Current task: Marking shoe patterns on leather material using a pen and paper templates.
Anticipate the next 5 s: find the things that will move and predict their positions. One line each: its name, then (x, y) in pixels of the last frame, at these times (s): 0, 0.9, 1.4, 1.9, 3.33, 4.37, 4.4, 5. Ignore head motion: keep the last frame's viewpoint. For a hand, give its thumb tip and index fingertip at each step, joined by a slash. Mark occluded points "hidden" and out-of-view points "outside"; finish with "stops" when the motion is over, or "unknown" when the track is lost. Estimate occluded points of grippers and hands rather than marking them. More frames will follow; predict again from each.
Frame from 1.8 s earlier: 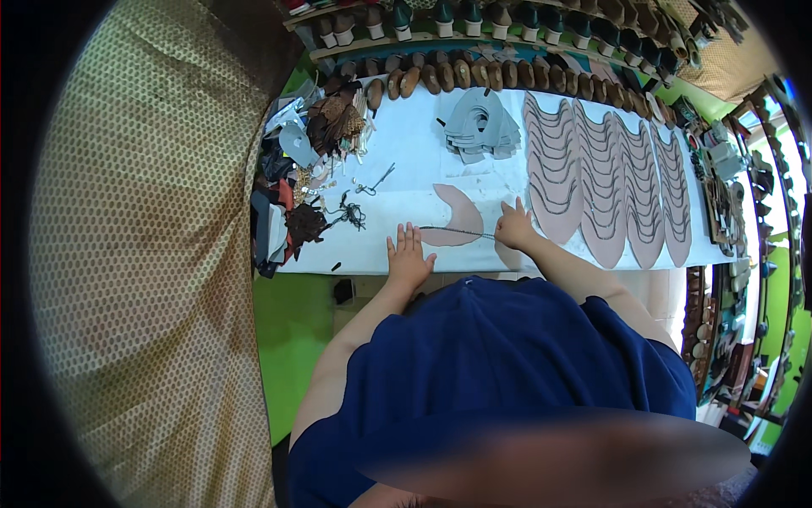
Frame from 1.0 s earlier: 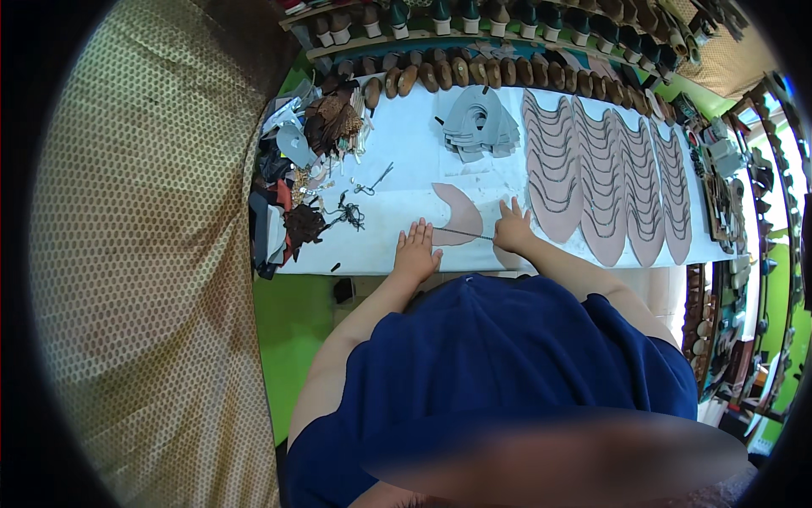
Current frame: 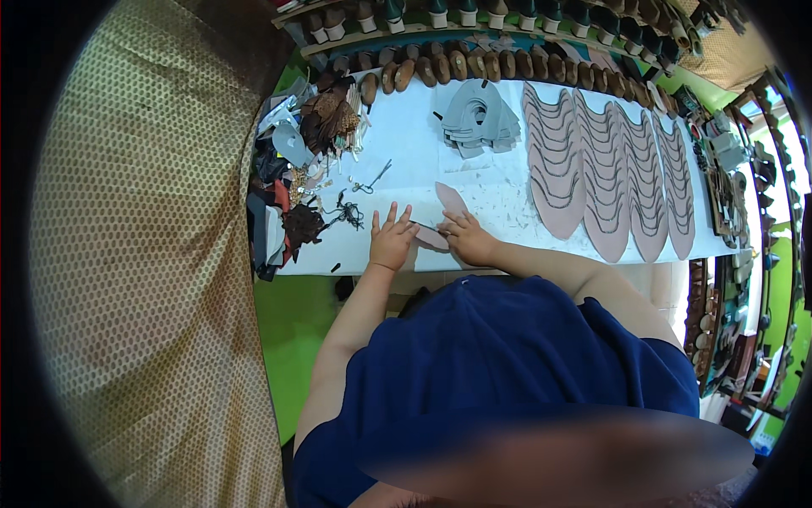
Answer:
pink U-shaped leather piece: (453, 230) (451, 240) (451, 241) (450, 241) (445, 243) (447, 249) stops
thin dark tape strip: (433, 230) (440, 247) (445, 237) (444, 229) (437, 228) (446, 232) stops
left hand: (411, 234)/(416, 229) (425, 256)/(419, 227) (427, 254)/(418, 225) (432, 259)/(429, 229) (420, 250)/(419, 248) (443, 263)/(438, 231) stops
right hand: (452, 244)/(444, 234) (477, 249)/(477, 247) (484, 239)/(486, 238) (482, 214)/(483, 214) (464, 242)/(461, 237) (471, 216)/(471, 213) (470, 215)/(470, 212) (465, 211)/(465, 207)

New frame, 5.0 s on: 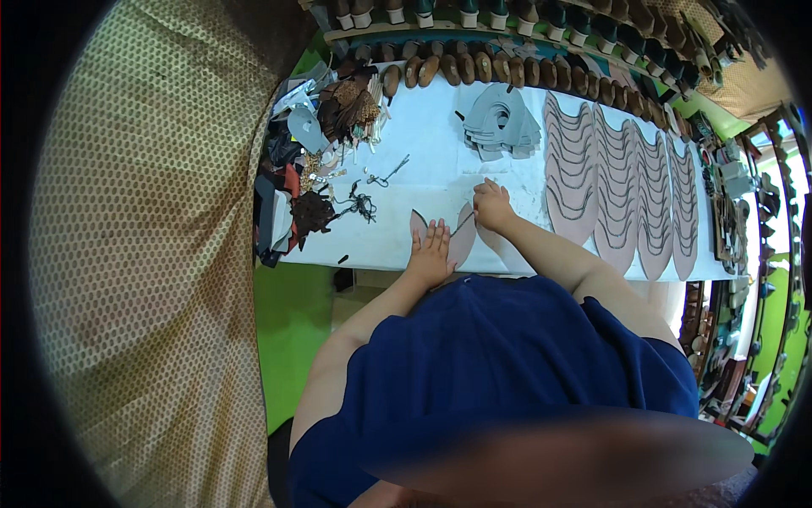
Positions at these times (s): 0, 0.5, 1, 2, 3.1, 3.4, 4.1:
pink U-shaped leather piece: (458, 250) (462, 250) (463, 250) (459, 253) (447, 250) (444, 250) (440, 247)
thin dark tape strip: (455, 230) (460, 221) (460, 219) (462, 217) (443, 237) (443, 235) (432, 216)
right hand: (478, 214)/(478, 209) (472, 206)/(472, 201) (466, 206)/(465, 201) (468, 209)/(469, 204) (467, 260)/(459, 227) (458, 262)/(451, 229) (437, 255)/(436, 223)

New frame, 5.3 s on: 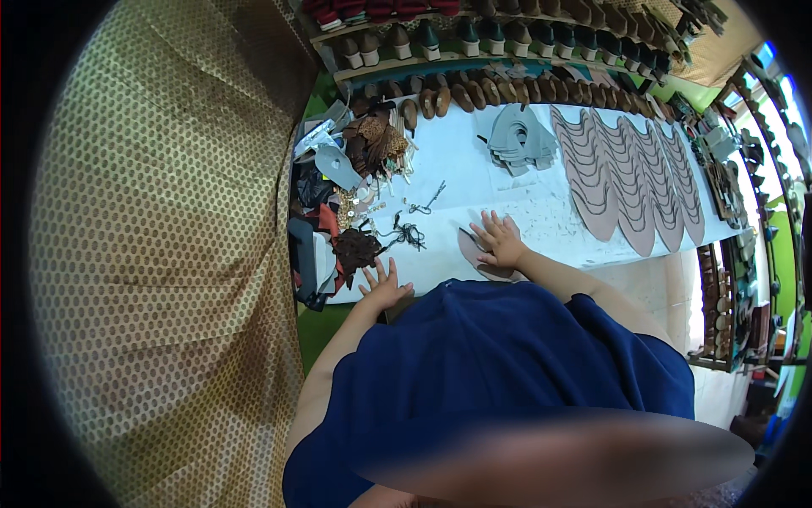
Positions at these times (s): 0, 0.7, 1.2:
pink U-shaped leather piece: (482, 262) (491, 256) (592, 212)
thin dark tape strip: (472, 236) (482, 250) hidden
right hand: (478, 260)/(472, 225) (510, 253)/(507, 247) (597, 194)/(591, 184)

